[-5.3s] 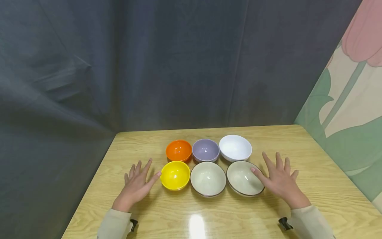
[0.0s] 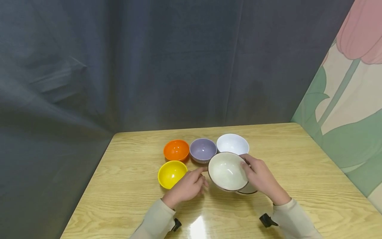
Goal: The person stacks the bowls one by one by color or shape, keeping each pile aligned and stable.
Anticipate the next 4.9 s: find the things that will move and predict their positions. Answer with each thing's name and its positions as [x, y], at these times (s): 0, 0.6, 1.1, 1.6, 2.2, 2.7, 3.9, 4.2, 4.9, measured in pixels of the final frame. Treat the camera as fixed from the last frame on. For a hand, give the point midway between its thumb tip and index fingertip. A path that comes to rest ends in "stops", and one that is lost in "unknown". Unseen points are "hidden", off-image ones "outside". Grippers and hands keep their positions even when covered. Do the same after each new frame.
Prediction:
cream bowl with brown rim: [228, 172] [231, 171] [233, 171] [231, 171] [235, 170] [237, 171] [234, 174] [234, 175] [237, 175]
left hand: [211, 173] [221, 174] [225, 173] [223, 173] [232, 178] [233, 179] [223, 174] stops
right hand: [244, 159] [247, 158] [249, 159] [247, 159] [252, 159] [253, 160] [249, 162] [249, 163] [253, 165]

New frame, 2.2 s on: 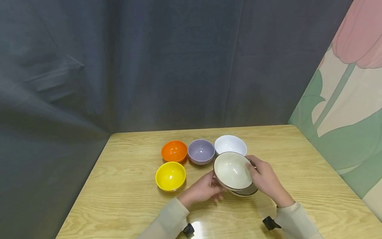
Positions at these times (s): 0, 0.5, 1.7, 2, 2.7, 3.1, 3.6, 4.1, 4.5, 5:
left hand: [230, 179] [231, 180] [221, 175] [223, 175] [223, 174] stops
right hand: [250, 160] [251, 161] [247, 163] [247, 164] [251, 166] stops

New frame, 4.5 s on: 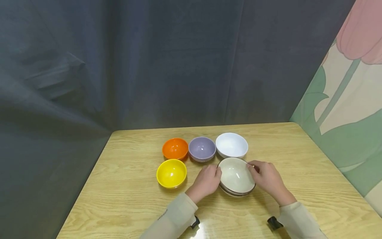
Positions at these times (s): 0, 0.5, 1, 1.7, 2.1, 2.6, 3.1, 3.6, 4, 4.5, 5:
left hand: [224, 171] [224, 170] [224, 169] [223, 167] [223, 167] [223, 165] [229, 171] [233, 176] stops

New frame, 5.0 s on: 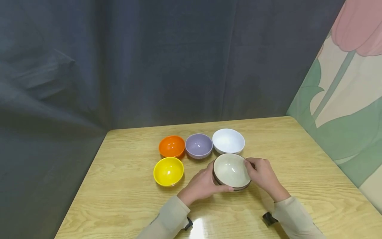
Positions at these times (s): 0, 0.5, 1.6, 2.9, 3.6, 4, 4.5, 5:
white bowl: [229, 141] [229, 141] [229, 141] [238, 144] [243, 147] [246, 145] stops
left hand: [231, 173] [230, 173] [221, 164] stops
right hand: [248, 162] [248, 162] [247, 139] [256, 142] [262, 144] [266, 142] [268, 140] [267, 139]

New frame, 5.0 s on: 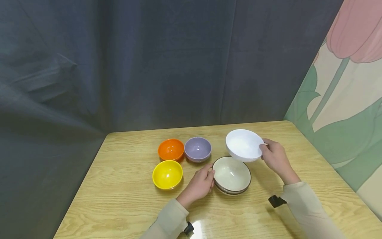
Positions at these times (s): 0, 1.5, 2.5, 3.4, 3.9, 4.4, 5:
white bowl: [245, 145] [243, 152] [239, 160] [234, 167] [232, 168] stops
right hand: [266, 143] [263, 147] [258, 152] [253, 157] [251, 159] stops

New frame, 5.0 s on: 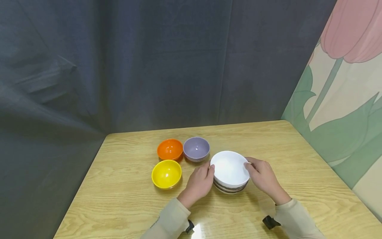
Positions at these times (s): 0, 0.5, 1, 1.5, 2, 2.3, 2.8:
left hand: [216, 162] [216, 162] [216, 162] [228, 172] [227, 173] [227, 173] [218, 160]

